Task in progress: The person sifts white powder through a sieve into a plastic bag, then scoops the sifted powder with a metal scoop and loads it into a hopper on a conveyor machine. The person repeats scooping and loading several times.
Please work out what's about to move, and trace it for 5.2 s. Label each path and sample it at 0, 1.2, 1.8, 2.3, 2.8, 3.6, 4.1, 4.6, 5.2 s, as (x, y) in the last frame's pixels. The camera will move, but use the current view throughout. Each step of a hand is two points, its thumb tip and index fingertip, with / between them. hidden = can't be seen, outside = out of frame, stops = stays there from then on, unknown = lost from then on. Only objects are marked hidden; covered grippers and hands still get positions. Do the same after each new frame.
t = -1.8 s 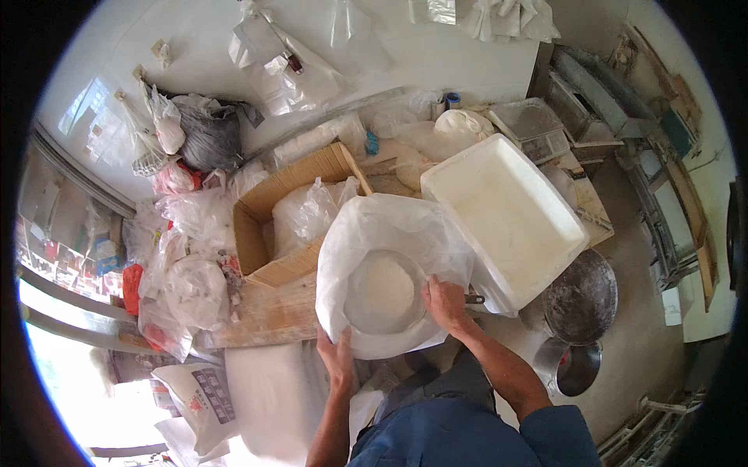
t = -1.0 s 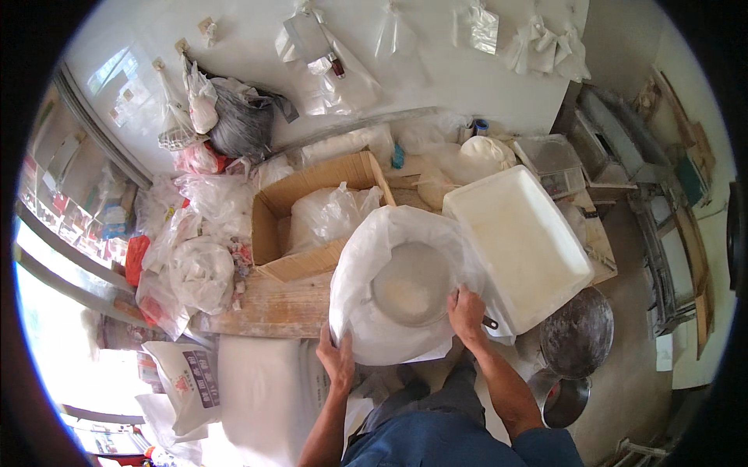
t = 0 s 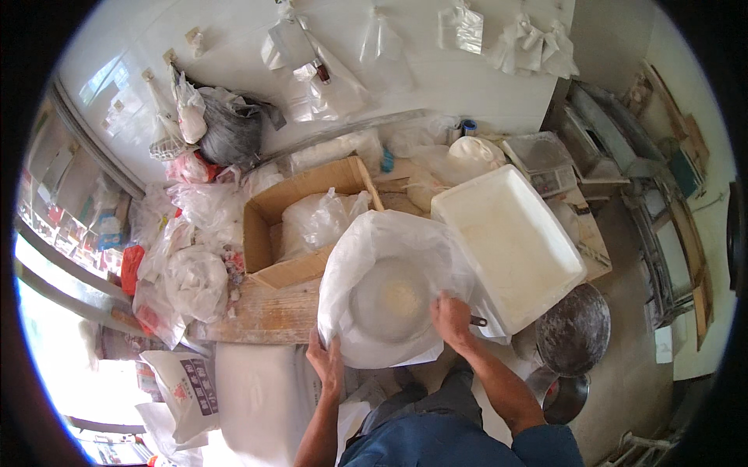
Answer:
round metal sieve with handle: (390, 299) (461, 267) (514, 250) (515, 255) (512, 256) (514, 266) (514, 269) (514, 270) (512, 263)
basin lined with a white plastic bag: (394, 288) (380, 292) (370, 298) stops
left hand: (333, 337)/(323, 323) (321, 339)/(304, 322) (516, 240)/(516, 242) (510, 260)/(509, 261) (493, 250)/(489, 240) (503, 281)/(500, 279) (507, 275)/(505, 271) (506, 281)/(504, 279) (510, 273)/(508, 276)
right hand: (433, 302)/(441, 303) (505, 274)/(511, 278) (546, 254)/(550, 255) (543, 253)/(549, 254) (541, 253)/(546, 253) (543, 261)/(549, 263) (543, 263)/(549, 264) (542, 265)/(547, 266) (541, 258)/(546, 260)

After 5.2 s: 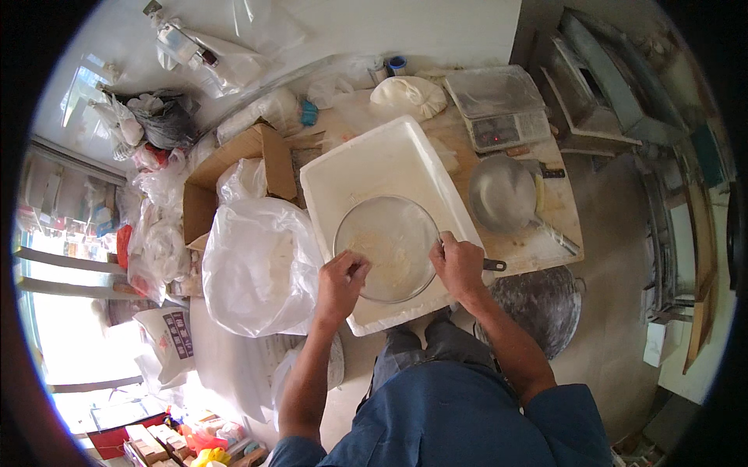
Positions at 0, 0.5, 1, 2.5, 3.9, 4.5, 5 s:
round metal sieve with handle: (388, 249) (393, 222) (390, 236) (462, 178) (473, 292) (440, 251) (368, 254)
large white rectangular tub: (392, 222) (392, 222) (392, 222) (391, 226) (398, 256) (399, 240) (399, 229)
left hand: (364, 266)/(363, 269) (349, 380)/(348, 386) (364, 390)/(363, 391) (349, 274)/(349, 271) (368, 330)/(366, 314) (354, 304)/(346, 284) (358, 293)/(345, 270)
right hand: (436, 244)/(444, 248) (445, 225)/(452, 230) (445, 230)/(452, 234) (509, 225)/(510, 222) (501, 342)/(513, 336) (483, 311)/(494, 303) (401, 299)/(406, 294)

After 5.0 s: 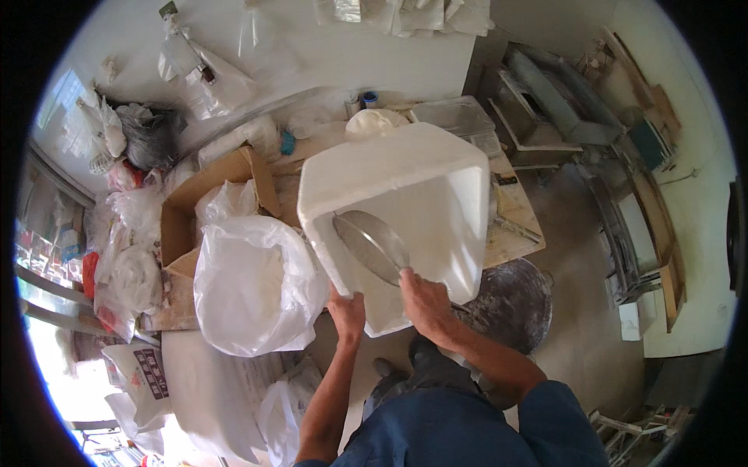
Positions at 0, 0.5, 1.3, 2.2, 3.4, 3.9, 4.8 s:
round metal sieve with handle: (370, 248) (389, 242) (548, 225) (298, 281) hidden hidden hidden
large white rectangular tub: (395, 224) (369, 216) (346, 152) (129, 263) (218, 268) (227, 273) (232, 282)
left hand: (356, 296)/(340, 276) (347, 297)/(342, 285) (361, 252)/(348, 239) (199, 327)/(187, 323) (253, 330)/(242, 326) (251, 336)/(240, 330) (255, 352)/(244, 345)
right hand: (405, 285)/(409, 279) (429, 281)/(438, 276) (558, 267)/(557, 263) (318, 257)/(324, 258) (325, 230)/(321, 208) (316, 239)/(308, 222) (318, 244)/(309, 230)

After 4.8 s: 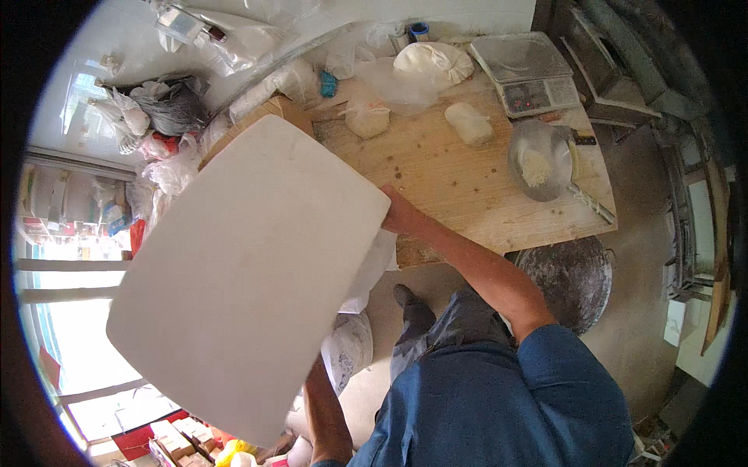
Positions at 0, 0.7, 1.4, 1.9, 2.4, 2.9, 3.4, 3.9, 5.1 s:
large white rectangular tub: (251, 269) (235, 273) (237, 288) (247, 278) (219, 218) (232, 203) (209, 252) (278, 296) (220, 316)
left hand: (292, 317)/(282, 309) (298, 325)/(288, 317) (298, 328)/(289, 320) (296, 324)/(287, 316) (263, 292)/(256, 282) (259, 283)/(253, 276) (274, 297)/(267, 288) (279, 301)/(274, 291) (281, 328)/(280, 321)
right hand: (354, 211)/(344, 194) (349, 216)/(336, 198) (361, 220)/(348, 203) (356, 221)/(349, 207) (343, 204)/(339, 190) (269, 176)/(256, 127) (254, 221)/(231, 169) (352, 203)/(349, 182) (373, 211)/(372, 213)

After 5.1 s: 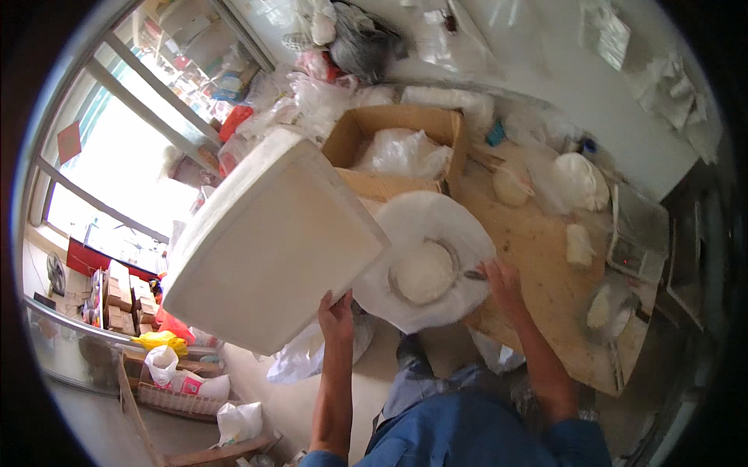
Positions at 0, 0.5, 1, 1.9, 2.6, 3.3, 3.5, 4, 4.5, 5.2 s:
large white rectangular tub: (275, 243) (222, 113) (249, 95) stops
basin lined with a white plastic bag: (422, 262) (422, 262) (426, 262) (420, 256) (416, 250) stops
left hand: (327, 295)/(330, 289) (262, 124)/(256, 121) (396, 237)/(389, 221) (377, 227)/(366, 202) (355, 253)/(356, 250) (338, 243)/(348, 245) (337, 245)/(348, 247) (337, 250)/(347, 249) (337, 248)/(348, 247) (346, 250)/(353, 247)
right hand: (487, 266)/(482, 265) (490, 280)/(490, 284) (472, 282)/(478, 281) (460, 274)/(466, 276) (459, 265)/(462, 274) stops

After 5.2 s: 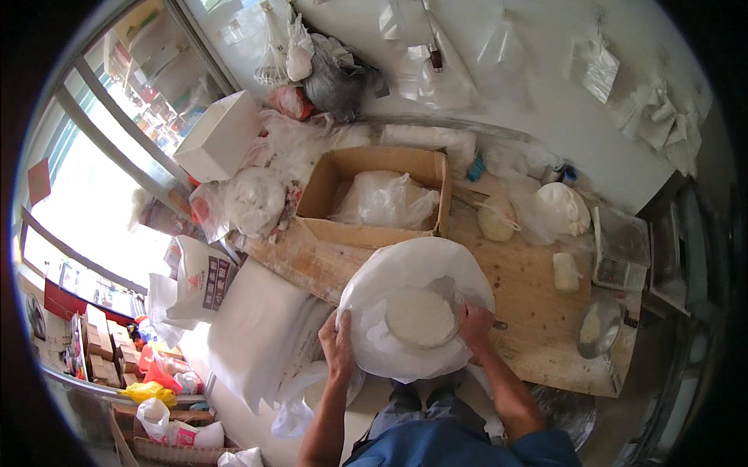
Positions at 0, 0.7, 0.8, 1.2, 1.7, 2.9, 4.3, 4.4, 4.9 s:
round metal sieve with handle: (423, 314) (423, 313) (413, 323) (417, 316) (412, 322) (408, 325) (409, 325) (419, 315) (417, 319)
left hand: (349, 314)/(353, 309) (350, 318)/(349, 309) (351, 318)/(350, 310) (347, 321)/(346, 310) (350, 322)/(350, 313) (345, 333)/(344, 324) stops

